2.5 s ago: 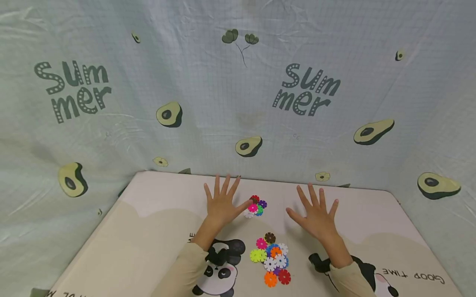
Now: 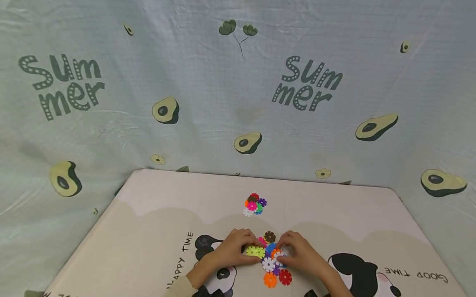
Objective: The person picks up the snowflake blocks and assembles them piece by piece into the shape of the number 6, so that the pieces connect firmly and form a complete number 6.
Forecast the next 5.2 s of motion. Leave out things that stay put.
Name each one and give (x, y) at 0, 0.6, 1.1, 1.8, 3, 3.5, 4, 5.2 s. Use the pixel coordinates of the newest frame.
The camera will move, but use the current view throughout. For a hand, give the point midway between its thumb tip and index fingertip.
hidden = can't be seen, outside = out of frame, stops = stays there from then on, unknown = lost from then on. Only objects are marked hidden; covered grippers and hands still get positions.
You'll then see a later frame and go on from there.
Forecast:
yellow snowflake block: (258, 252) (259, 249) (264, 243) (263, 244) (264, 249) (260, 250) stops
white snowflake block: (279, 259) (275, 254) (273, 247) (274, 242) (273, 247) (268, 243) stops
orange snowflake block: (276, 252) (276, 252) (276, 252) (276, 252) (276, 252) (276, 252) (272, 248) (275, 236)
left hand: (260, 253) (259, 246) (260, 242) (260, 243) (261, 249) (263, 240) stops
right hand: (272, 254) (271, 249) (270, 245) (270, 242) (268, 246) (263, 242) (267, 247) (273, 236)

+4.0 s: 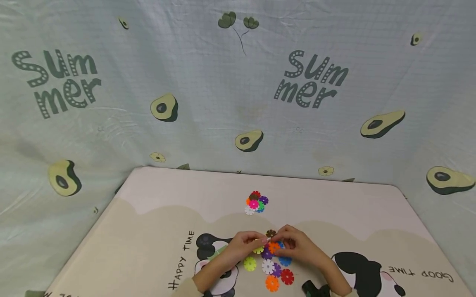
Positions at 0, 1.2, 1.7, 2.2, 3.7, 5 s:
yellow snowflake block: (259, 248) (258, 249) (258, 251) (257, 252) (265, 263) (262, 263)
white snowflake block: (267, 241) (267, 241) (267, 242) (266, 243) (266, 252) (263, 253)
orange snowflake block: (274, 247) (277, 236) (275, 241) (275, 244) (266, 242) (265, 243)
right hand: (269, 246) (275, 235) (274, 239) (271, 241) (271, 228) (271, 238)

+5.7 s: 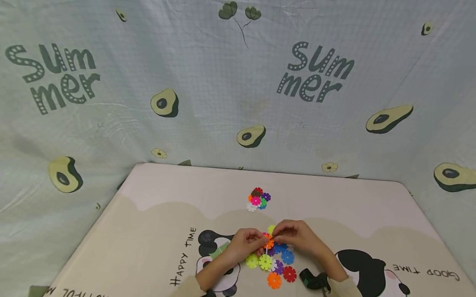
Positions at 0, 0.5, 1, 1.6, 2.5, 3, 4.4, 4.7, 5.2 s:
yellow snowflake block: (266, 262) (266, 265) (264, 271) (264, 271) (262, 270) (262, 270) (264, 276) (267, 277) (268, 273)
white snowflake block: (267, 252) (266, 256) (264, 261) (264, 260) (263, 260) (263, 260) (262, 266) stops
orange snowflake block: (269, 242) (266, 246) (264, 252) stops
yellow snowflake block: (271, 229) (271, 229) (271, 229) (274, 231) (277, 236) (276, 236) (272, 240) (269, 237) (267, 234)
right hand: (272, 236) (274, 234) (271, 234) (269, 231) (271, 230) (271, 229) (268, 233) (272, 234) (279, 248)

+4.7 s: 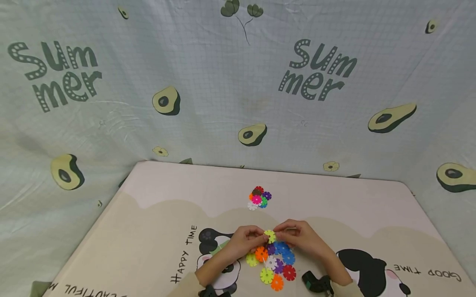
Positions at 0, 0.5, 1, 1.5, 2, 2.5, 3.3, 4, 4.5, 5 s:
white snowflake block: (264, 265) (265, 262) (265, 264) (265, 267) (263, 267) (262, 271) (260, 272) stops
orange snowflake block: (261, 254) (261, 252) (261, 253) (261, 256) (260, 257) (259, 260) (255, 261) stops
yellow snowflake block: (270, 236) (267, 233) (268, 234) (268, 237) (267, 239) (267, 242) (261, 242) stops
blue snowflake block: (283, 247) (283, 248) (281, 237) (278, 236) (276, 237) (275, 240) (271, 237) (270, 237) hidden hidden
white snowflake block: hidden (288, 247) (288, 247) (288, 247) (288, 247) (288, 247) (288, 246) (288, 245) (283, 241) (279, 234)
right hand: (273, 233) (279, 247) (280, 236) (277, 235) (274, 236) (272, 239) (271, 236) (285, 244) (280, 237) (278, 230)

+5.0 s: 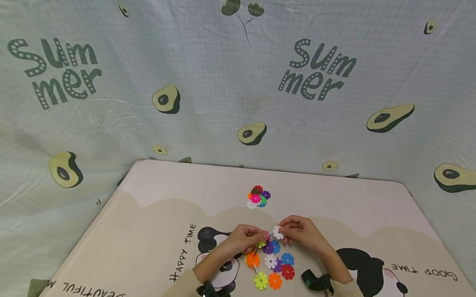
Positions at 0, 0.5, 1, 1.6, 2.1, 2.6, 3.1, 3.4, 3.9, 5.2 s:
yellow snowflake block: (261, 280) (262, 281) (262, 281) (275, 289) stops
white snowflake block: (257, 271) (257, 271) (258, 271) (267, 283) (266, 280) (266, 281) (267, 282) (267, 282) (268, 284) (266, 280)
orange snowflake block: (253, 260) (253, 260) (253, 261) (259, 276) stops
brown snowflake block: (256, 250) (256, 250) (256, 251) (258, 264) (257, 262) (257, 264) (257, 264) (257, 264) (258, 266) (255, 263)
yellow snowflake block: (260, 243) (261, 243) (261, 243) (257, 253) stops
white snowflake block: (278, 233) (275, 234) (274, 234) (269, 238) (266, 234) (266, 236) (266, 236) (266, 236) (266, 238) (263, 235)
purple snowflake block: (268, 248) (268, 248) (268, 248) (268, 248) (268, 248) (272, 241) (274, 235) (275, 235) (274, 236) (270, 232)
right hand: (277, 229) (273, 229) (272, 230) (266, 231) (266, 245) (271, 239) (274, 234) (274, 235) (271, 237) (274, 240)

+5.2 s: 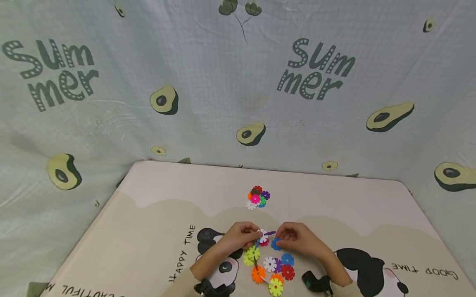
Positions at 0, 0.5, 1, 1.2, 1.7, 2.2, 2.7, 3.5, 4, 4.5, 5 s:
yellow snowflake block: (276, 287) (276, 288) (276, 288) (277, 288) (277, 289) (279, 284) (282, 279) (267, 287) (280, 279) (284, 283) (288, 287)
white snowflake block: (266, 281) (267, 283) (267, 283) (268, 283) (268, 283) (269, 279) (272, 277) (258, 284) (270, 278) (274, 284) (277, 288)
orange snowflake block: (258, 275) (258, 275) (259, 276) (259, 277) (260, 277) (261, 275) (263, 273) (251, 276) (260, 276) (264, 284) (267, 287)
brown snowflake block: (255, 264) (256, 265) (257, 265) (257, 266) (257, 266) (257, 264) (257, 264) (247, 266) (253, 268) (257, 275) (260, 279)
yellow snowflake block: (253, 253) (254, 254) (254, 254) (254, 254) (254, 255) (253, 254) (251, 254) (246, 256) (248, 259) (250, 266) (253, 271)
blue snowflake block: (257, 244) (258, 245) (259, 245) (259, 245) (258, 245) (255, 244) (253, 244) (247, 247) (248, 249) (250, 256) (252, 261)
white snowflake block: (263, 236) (263, 236) (264, 236) (264, 237) (264, 238) (260, 235) (256, 235) (253, 239) (252, 240) (251, 246) (252, 250)
blue snowflake block: (276, 244) (283, 237) (283, 235) (281, 235) (278, 235) (274, 229) (268, 224) (266, 230) (262, 226) (263, 232) (264, 236)
red snowflake block: (288, 272) (288, 272) (288, 272) (288, 272) (288, 272) (288, 272) (290, 271) (290, 257) (283, 242) (276, 236) (274, 235)
right hand: (273, 241) (279, 232) (278, 230) (276, 231) (273, 231) (279, 232) (282, 262) (282, 251) (281, 241) (274, 236) (272, 235)

